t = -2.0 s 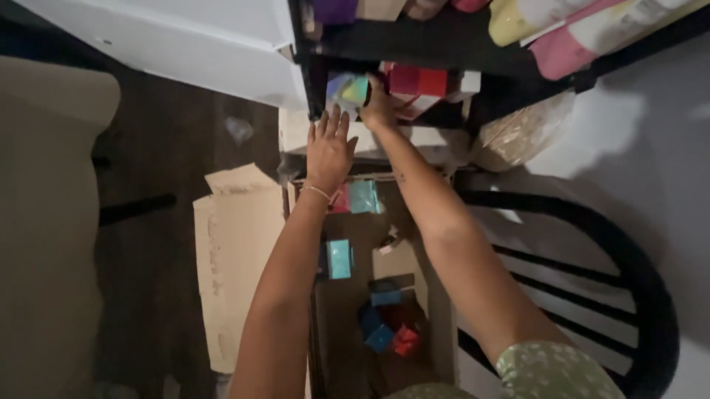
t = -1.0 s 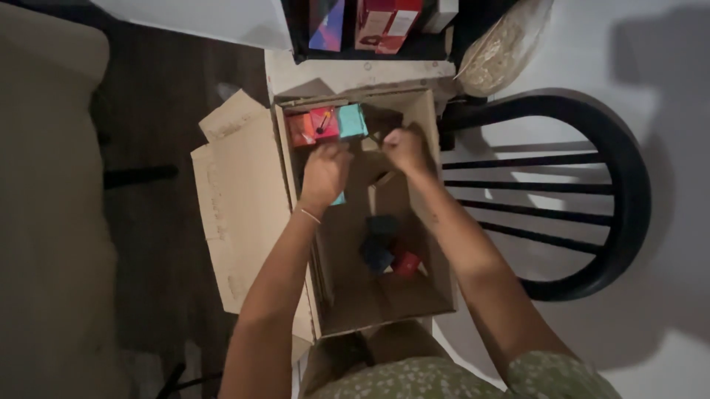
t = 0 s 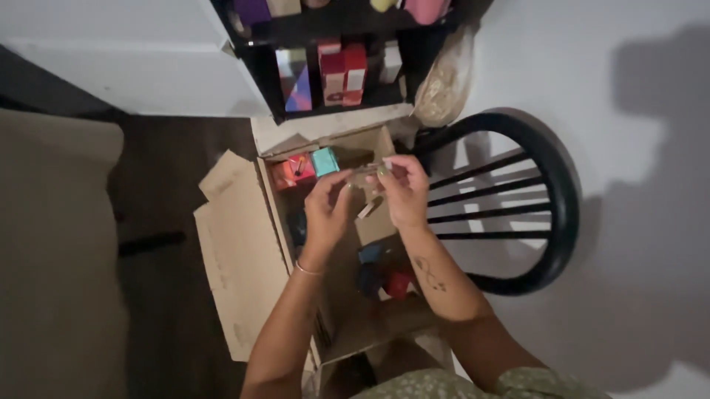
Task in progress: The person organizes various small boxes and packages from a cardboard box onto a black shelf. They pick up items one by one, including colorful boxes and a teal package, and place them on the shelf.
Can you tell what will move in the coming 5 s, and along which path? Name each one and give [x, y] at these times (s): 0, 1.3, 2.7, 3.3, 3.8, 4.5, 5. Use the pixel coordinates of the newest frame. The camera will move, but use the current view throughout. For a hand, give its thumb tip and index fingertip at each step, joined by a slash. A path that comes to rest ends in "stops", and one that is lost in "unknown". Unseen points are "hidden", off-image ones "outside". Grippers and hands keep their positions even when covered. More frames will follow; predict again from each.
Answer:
thin sample vial: [367, 170] [421, 314] [413, 291] [411, 286] [415, 293] [415, 294] [396, 285]
left hand: [349, 187]/[350, 172] [388, 333]/[394, 325] [376, 303]/[383, 293] [376, 300]/[379, 292] [382, 308]/[385, 298] [381, 312]/[387, 301] [360, 305]/[362, 302]
right hand: [379, 170]/[388, 160] [461, 292]/[451, 308] [459, 286]/[445, 271] [457, 278]/[439, 267] [462, 275]/[444, 282] [455, 276]/[446, 282] [435, 273]/[427, 259]

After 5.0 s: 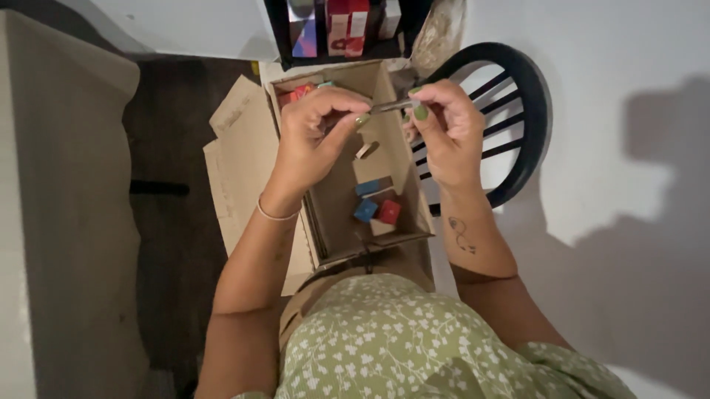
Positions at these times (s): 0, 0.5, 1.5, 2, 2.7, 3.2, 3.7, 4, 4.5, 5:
thin sample vial: [393, 106] [390, 112] [378, 104] [352, 94] hidden hidden [388, 34] [404, 14] outside outside
teal box with attached pouch: [326, 85] [326, 85] [326, 85] [326, 85] [326, 85] [342, 101] [368, 27] outside [400, 30] [413, 33]
left hand: [364, 114]/[366, 109] [367, 116]/[368, 113] [339, 110]/[334, 111] [334, 105]/[333, 109] [337, 109]/[337, 107] [335, 108]/[333, 101] [363, 42]/outside [403, 15]/outside [399, 18]/outside [414, 29]/outside
right hand: [423, 103]/[418, 95] [408, 116]/[405, 103] [376, 103]/[376, 96] [351, 95]/[348, 89] [346, 118]/[350, 96] [361, 116]/[360, 105] [370, 61]/[369, 9] [370, 28]/outside outside outside

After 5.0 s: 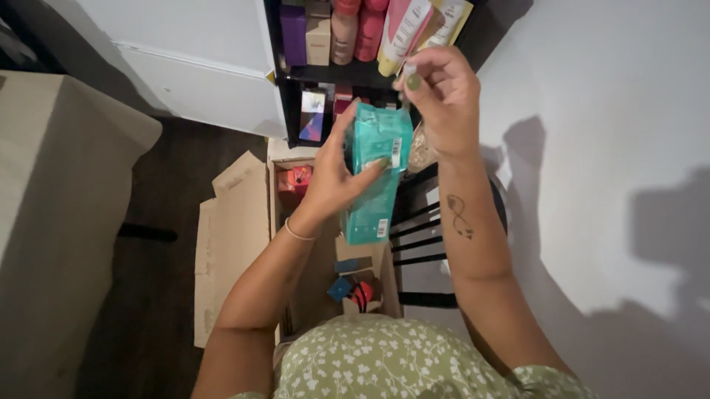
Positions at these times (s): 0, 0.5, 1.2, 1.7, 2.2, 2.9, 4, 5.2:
thin sample vial: [406, 89] [386, 97] [378, 108] [380, 110] [387, 112] [383, 116] [381, 126] [389, 131]
teal box with attached pouch: [375, 172] [373, 170] [368, 171] [369, 171] [370, 174] [372, 176] [373, 187] [380, 188]
left hand: [384, 160]/[356, 104] [385, 159]/[361, 109] [379, 161]/[357, 110] [380, 160]/[357, 111] [381, 163]/[359, 114] [381, 165]/[362, 116] [375, 162]/[362, 127] [390, 194]/[370, 120]
right hand: [403, 77]/[409, 65] [384, 88]/[397, 79] [384, 105]/[388, 97] [383, 89]/[394, 93] [395, 109]/[404, 100] [384, 101]/[392, 98] [383, 109]/[387, 105] [388, 119]/[398, 106]

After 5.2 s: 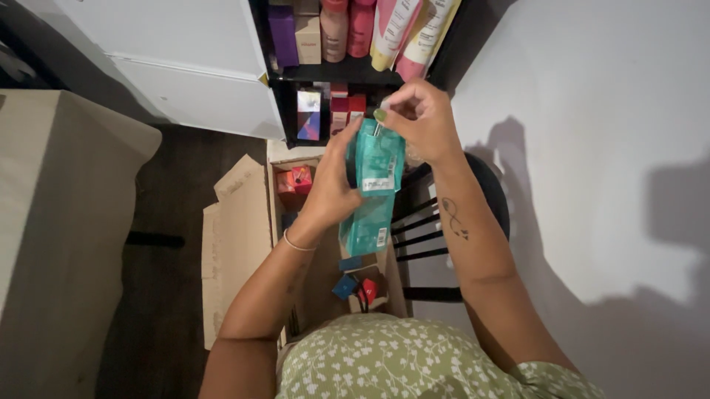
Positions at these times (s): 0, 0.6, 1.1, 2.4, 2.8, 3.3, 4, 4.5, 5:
teal box with attached pouch: [374, 184] [377, 179] [364, 168] [385, 186] [388, 191] [385, 189] [419, 181] [415, 179] [419, 193]
left hand: [384, 190]/[360, 116] [387, 179]/[361, 112] [379, 165]/[347, 107] [363, 144]/[380, 126] [361, 146]/[376, 136] [367, 154]/[363, 148] [391, 227]/[412, 203] [388, 219]/[373, 185] [386, 234]/[388, 199]
right hand: [378, 114]/[387, 100] [371, 133]/[373, 128] [380, 137]/[395, 110] [408, 140]/[401, 109] [400, 142]/[395, 116] [386, 149]/[389, 123] [484, 128]/[437, 87] [401, 204]/[426, 165] [415, 225]/[430, 193]

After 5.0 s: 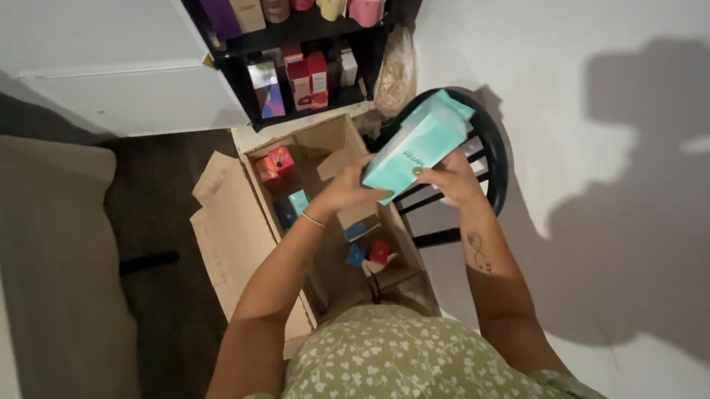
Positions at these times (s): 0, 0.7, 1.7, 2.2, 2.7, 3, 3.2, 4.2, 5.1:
purple-blue patterned box: [266, 89] [266, 89] [266, 89] [266, 89] [268, 112] [266, 106] [265, 102] [257, 78] [257, 78]
teal box with attached pouch: [417, 147] [399, 108] [344, 77] stops
left hand: [387, 196]/[379, 160] [386, 141]/[366, 117] [318, 140]/[305, 126] [302, 131]/[290, 121] [280, 81]/[264, 102] [278, 83]/[265, 107] [280, 89]/[269, 107] [334, 225]/[334, 207] [320, 218]/[316, 207]
right hand: [413, 179]/[419, 143] [391, 117]/[428, 97] [335, 90]/[355, 83] [364, 85]/[357, 90] [348, 142]/[355, 118] [356, 137]/[361, 117] [358, 136]/[362, 118] [337, 241]/[330, 212] [374, 261]/[366, 235]

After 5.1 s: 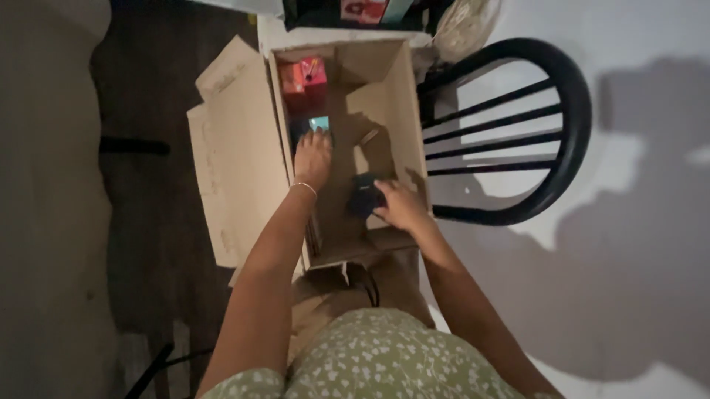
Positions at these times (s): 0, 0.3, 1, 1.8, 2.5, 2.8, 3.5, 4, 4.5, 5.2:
teal Kaiak perfume box: [319, 126] [327, 136] [371, 138] [378, 148] [369, 156] [366, 156] [361, 133] [362, 39] outside outside
left hand: [330, 148]/[329, 134] [322, 128]/[318, 112] [379, 154]/[345, 117] [366, 165]/[351, 133] [357, 173]/[345, 145] [358, 184]/[345, 149] [344, 158]/[329, 124] [331, 81]/[328, 40] [308, 90]/[290, 59] [309, 105]/[287, 86]
right hand: [375, 209]/[375, 180] [378, 221]/[379, 194] [374, 168]/[403, 139] [369, 185]/[375, 161] [363, 191]/[370, 170] [361, 195]/[367, 174] [370, 165]/[384, 140] [328, 70]/[401, 50] outside [293, 2]/outside

